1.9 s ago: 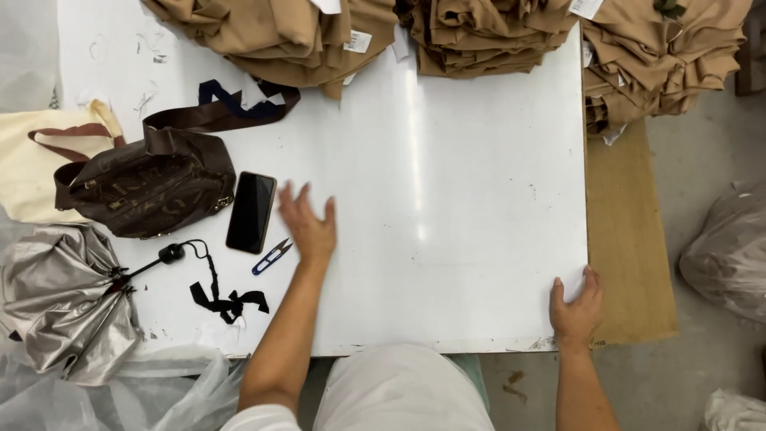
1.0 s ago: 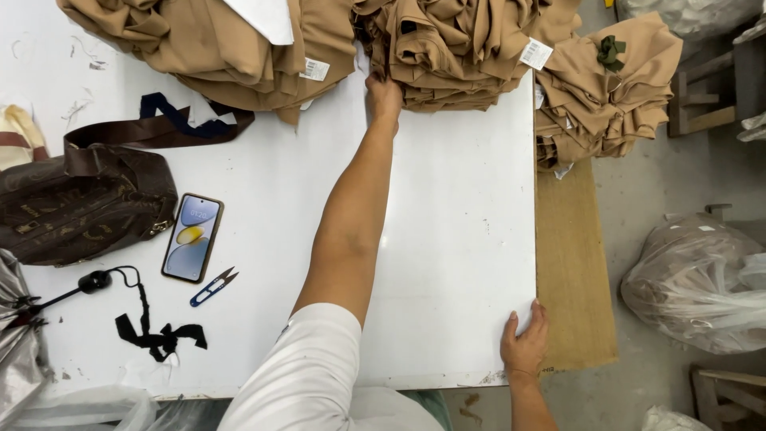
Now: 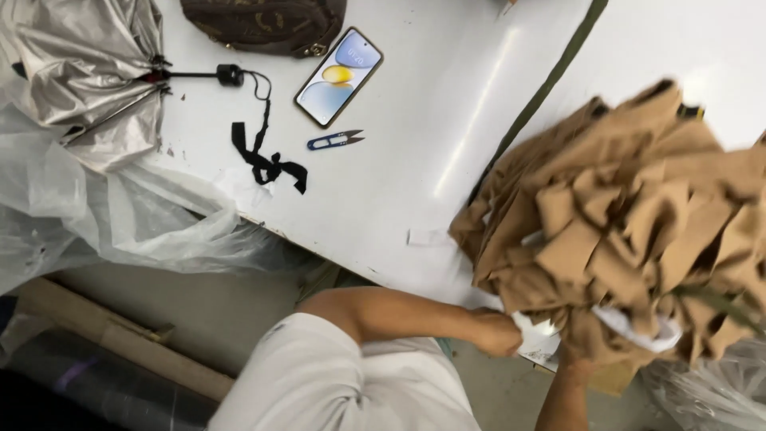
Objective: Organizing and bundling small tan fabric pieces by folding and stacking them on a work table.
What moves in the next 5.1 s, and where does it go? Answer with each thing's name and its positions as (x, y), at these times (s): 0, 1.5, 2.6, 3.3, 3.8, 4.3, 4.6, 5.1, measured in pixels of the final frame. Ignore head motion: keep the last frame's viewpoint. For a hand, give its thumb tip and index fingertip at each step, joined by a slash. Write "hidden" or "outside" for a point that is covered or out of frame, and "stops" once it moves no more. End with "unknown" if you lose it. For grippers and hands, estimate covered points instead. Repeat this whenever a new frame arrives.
stack of folded tan fabric panels: (604, 221) (561, 258) (515, 224) (562, 256) (552, 282) stops
small tied bunch of tan fabric strips: (634, 245) (599, 281) (534, 227) (552, 289) (587, 336) stops
olive green fabric strip: (545, 90) (452, 62) (377, 1) stops
olive green fabric tie: (709, 299) (666, 326) (590, 201) (574, 221) (537, 235) (538, 245) (540, 254) (620, 321)
left hand: (518, 338)/(530, 326) (461, 85)/(456, 48) (406, 177)/(410, 169) (497, 248)/(503, 231) (558, 221)/(540, 215) (536, 262)/(538, 233) (567, 274)/(572, 266) (461, 186)/(451, 167)
right hand: (633, 329)/(645, 310) (632, 343)/(685, 351) (610, 227)/(617, 194) (538, 273)/(564, 262) (546, 277)/(559, 269) (533, 267)/(559, 247) (526, 262)/(554, 243) (612, 288)/(606, 288)

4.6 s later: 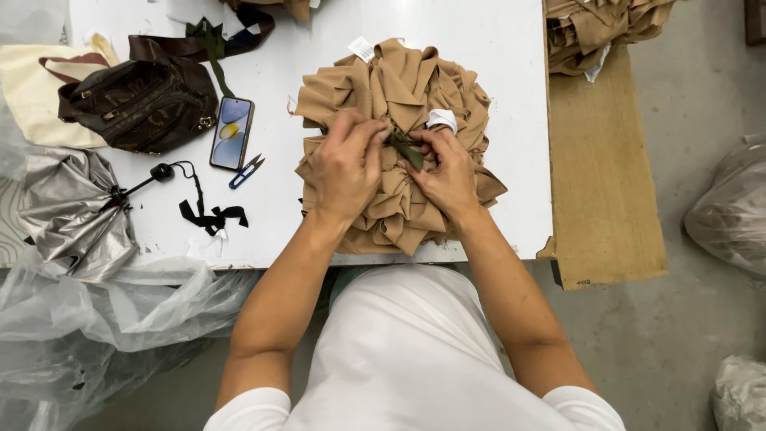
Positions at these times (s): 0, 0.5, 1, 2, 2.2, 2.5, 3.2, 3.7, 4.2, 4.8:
stack of folded tan fabric panels: (397, 150) (397, 150) (397, 150) (400, 141) (398, 138) (398, 138) (400, 157) (404, 151) (402, 156) (448, 34)
small tied bunch of tan fabric strips: (399, 156) (399, 156) (384, 127) (272, 79) stops
olive green fabric tie: (406, 146) (481, 154) (530, 175) stops
left hand: (381, 127)/(383, 120) (233, 91)/(210, 78) (346, 127)/(341, 109) (330, 158)/(311, 163) (324, 164)/(309, 160) (338, 156)/(308, 160) (350, 247)/(334, 263) (344, 223)/(319, 218) (307, 186)/(301, 180) (377, 98)/(378, 94)
right hand: (402, 159)/(412, 133) (472, 139)/(467, 141) (519, 184)/(559, 178) (423, 207)/(480, 175) (422, 199)/(476, 161) (418, 202)/(472, 170) (458, 205)/(488, 172) (466, 193)/(491, 177) (431, 193)/(490, 153) (486, 53)/(524, 33)

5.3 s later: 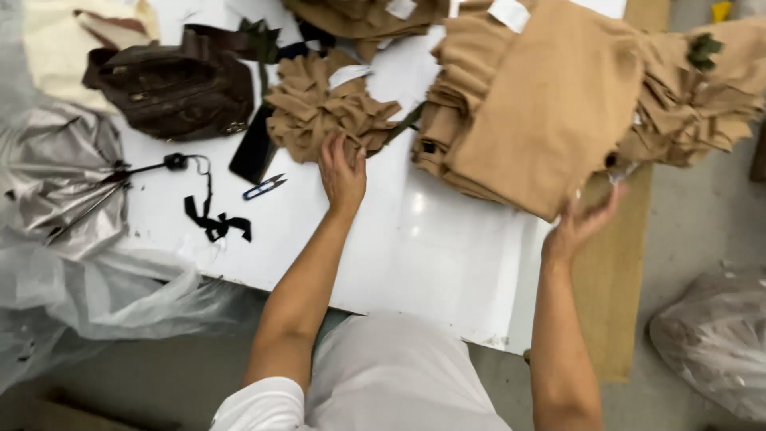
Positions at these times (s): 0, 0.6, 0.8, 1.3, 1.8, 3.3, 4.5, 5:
small tied bunch of tan fabric strips: (329, 108) (363, 227) (363, 245) (358, 251) (357, 307) (380, 291) (391, 254) (418, 251)
left hand: (365, 148)/(345, 131) (369, 282)/(370, 260) (364, 262)/(358, 238) (351, 261)/(346, 241) (347, 244)/(357, 227) (347, 243)/(356, 244) (377, 284)/(379, 279) (397, 273)/(397, 232)
right hand: (569, 189)/(613, 180) (393, 271)/(399, 250) (372, 254)/(387, 227) (393, 275)/(411, 262) (410, 268)/(415, 256) (437, 286)/(421, 267) (434, 275)/(421, 266) (429, 273)/(434, 262)

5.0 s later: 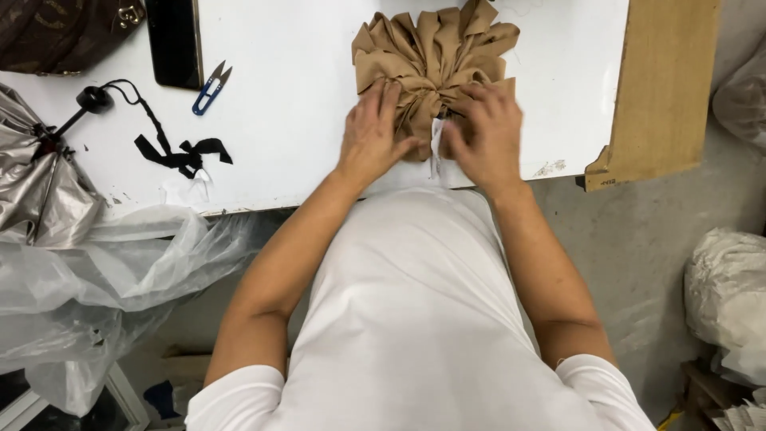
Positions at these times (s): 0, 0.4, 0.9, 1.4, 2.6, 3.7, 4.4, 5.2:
small tied bunch of tan fabric strips: (433, 81) (411, 119) (407, 105) (403, 111) (393, 109) (392, 97) stops
navy blue fabric tie: hidden hidden (418, 144) (404, 146) (384, 139) (399, 123) (402, 127) (411, 131)
left hand: (415, 137)/(398, 84) (368, 112)/(373, 108) (408, 136)/(402, 127) (380, 153)/(386, 148) (371, 127)/(379, 121) (390, 128)/(394, 114) (404, 137)/(381, 144) (388, 165)/(389, 156)
right hand: (455, 119)/(457, 102) (466, 147)/(434, 116) (446, 135)/(437, 119) (438, 135)/(439, 133) (398, 178)/(383, 176) (413, 135)/(412, 114) (420, 131)/(412, 113) (429, 129)/(414, 106)

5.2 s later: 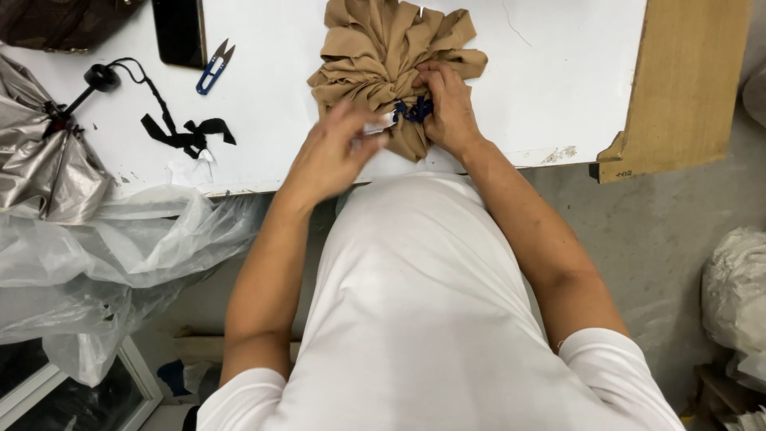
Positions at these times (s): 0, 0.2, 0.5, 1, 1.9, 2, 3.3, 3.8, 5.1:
navy blue fabric tie: (414, 110) (415, 111) (416, 113) (408, 120) (340, 138) (350, 138) (400, 118) (393, 104) (392, 113)
left hand: (386, 141)/(388, 132) (395, 107)/(400, 98) (394, 111)/(398, 102) (391, 115)/(406, 98) (253, 152)/(265, 152) (300, 166)/(315, 153) (384, 96)/(378, 115) (387, 109)/(387, 118) (368, 116)/(364, 110)
right hand: (433, 108)/(418, 83) (433, 112)/(417, 83) (432, 115)/(417, 85) (402, 126)/(415, 83) (432, 100)/(430, 87) (426, 109)/(428, 89) (415, 90)/(414, 94) (419, 97)/(409, 87) (398, 103)/(403, 100)

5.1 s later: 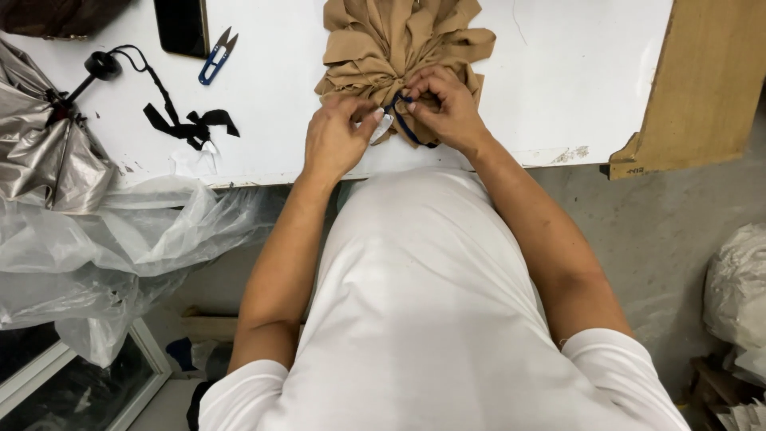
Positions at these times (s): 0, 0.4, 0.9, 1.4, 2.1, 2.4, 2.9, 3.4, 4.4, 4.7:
small tied bunch of tan fabric strips: (405, 66) (408, 63) (408, 60) (405, 65) (407, 77) (409, 91) (365, 83) (346, 90) (365, 102) (367, 102)
navy blue fabric tie: (401, 114) (408, 112) (407, 106) (413, 114) (445, 62) (421, 89) (451, 96) (382, 126) (401, 131) hidden
left hand: (377, 116)/(373, 109) (395, 95)/(402, 85) (406, 90)/(406, 79) (396, 95)/(396, 101) (423, 112)/(430, 72) (390, 93)/(387, 54) (330, 93)/(330, 64) (394, 221)/(415, 209) (357, 158)/(332, 156) (380, 165)/(363, 164)
right hand: (408, 103)/(413, 100) (400, 120)/(420, 114) (401, 109)/(419, 106) (406, 112)/(415, 109) (428, 93)/(433, 106) (446, 94)/(459, 104) (570, 41)/(542, 84) (392, 126)/(380, 109) (405, 78)/(396, 66) (393, 111)/(365, 93)

